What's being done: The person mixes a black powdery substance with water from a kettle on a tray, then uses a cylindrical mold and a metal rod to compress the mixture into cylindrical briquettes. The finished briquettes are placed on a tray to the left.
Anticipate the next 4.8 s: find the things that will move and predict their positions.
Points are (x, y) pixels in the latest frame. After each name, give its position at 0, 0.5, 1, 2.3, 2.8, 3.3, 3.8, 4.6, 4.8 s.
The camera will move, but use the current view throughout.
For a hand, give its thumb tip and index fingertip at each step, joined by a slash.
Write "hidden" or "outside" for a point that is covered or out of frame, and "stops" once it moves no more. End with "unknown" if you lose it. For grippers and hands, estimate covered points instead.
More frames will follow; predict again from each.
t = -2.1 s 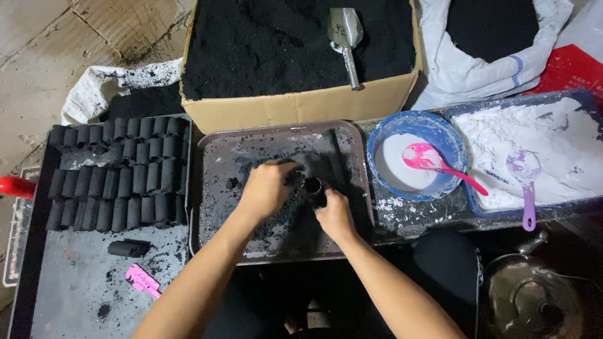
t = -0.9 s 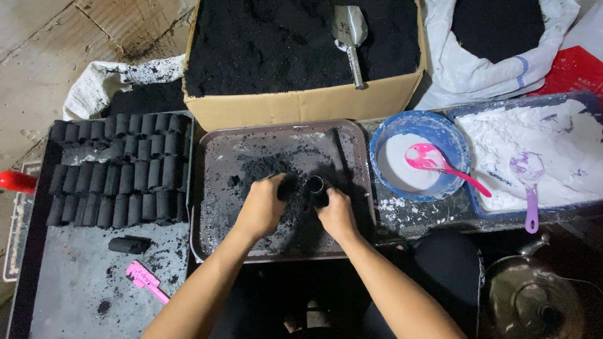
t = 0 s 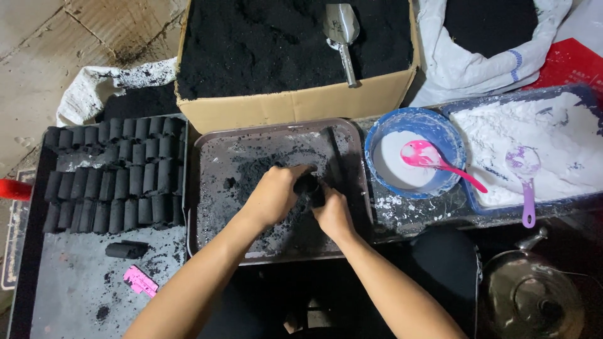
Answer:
left hand: (292, 188)/(309, 171) (276, 184)/(284, 160) (267, 207)/(255, 183) (271, 202)/(279, 185) (298, 195)/(316, 177) (273, 190)/(278, 164) (260, 218)/(255, 197) (292, 194)/(298, 179) (303, 189)/(312, 182)

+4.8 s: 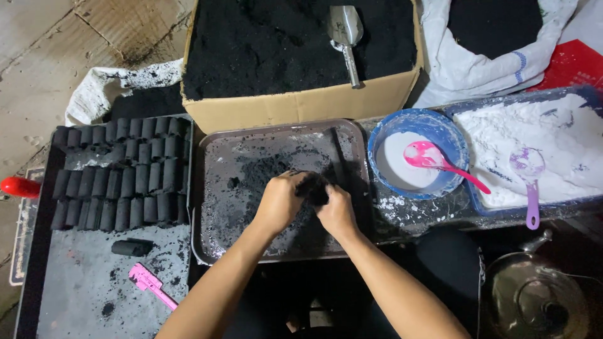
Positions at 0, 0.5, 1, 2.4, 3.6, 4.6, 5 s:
left hand: (306, 188)/(315, 181) (302, 186)/(307, 167) (319, 182)/(307, 165) (314, 182)/(310, 177) (263, 195)/(260, 169) (298, 185)/(311, 176) (295, 187)/(310, 171)
right hand: (316, 199)/(319, 193) (311, 196)/(317, 191) (304, 193)/(315, 189) (314, 197)/(321, 194) (304, 197)/(318, 195) (311, 195)/(320, 194) (314, 196)/(320, 195)

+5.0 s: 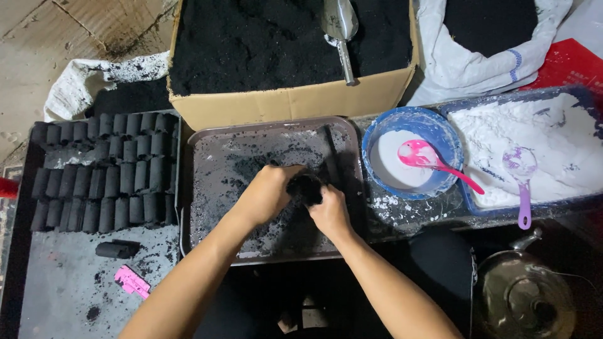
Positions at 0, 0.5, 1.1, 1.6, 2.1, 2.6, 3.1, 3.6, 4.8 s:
left hand: (288, 189)/(303, 172) (268, 210)/(251, 177) (263, 214)/(262, 192) (262, 194)/(263, 182) (287, 194)/(304, 170) (292, 191)/(305, 181) (293, 197)/(302, 178) (299, 203)/(298, 177) (292, 208)/(293, 177)
right hand: (307, 197)/(314, 196) (303, 197)/(312, 194) (300, 198)/(311, 195) (301, 199)/(308, 193) (304, 197)/(311, 193) (306, 199)/(314, 196) (312, 200)/(312, 193) (314, 201)/(313, 191) (289, 187)/(300, 181)

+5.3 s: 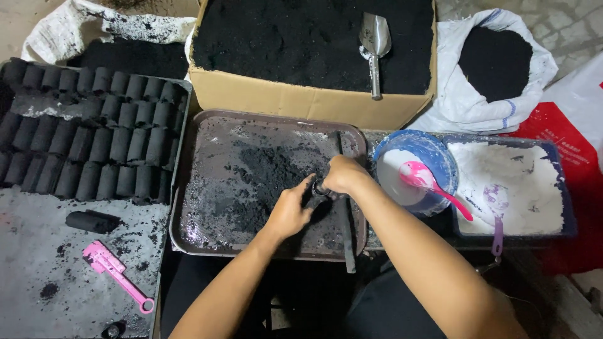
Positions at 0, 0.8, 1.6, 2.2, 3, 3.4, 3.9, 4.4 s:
long dark metal rod: (343, 202) (343, 202) (343, 202) (346, 204) (359, 192) (430, 181) (432, 176) (395, 168)
left hand: (308, 209)/(314, 178) (331, 196)/(329, 190) (328, 193)/(329, 189) (333, 195)/(328, 189) (334, 195)/(328, 191) (334, 193)/(328, 192) (334, 193)/(324, 196) (332, 193)/(326, 191)
right hand: (325, 185)/(330, 172) (328, 186)/(335, 178) (320, 183)/(321, 182) (361, 230)/(348, 226) (361, 208)/(353, 198) (448, 171)/(448, 169) (480, 146)/(459, 194) (413, 130)/(412, 150)

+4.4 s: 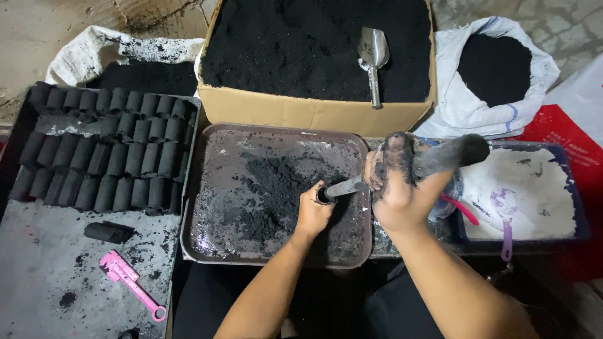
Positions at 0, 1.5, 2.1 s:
long dark metal rod: (391, 173) (378, 163) (383, 173)
right hand: (398, 137)/(399, 156) (354, 137)/(358, 128) (375, 147)/(384, 160)

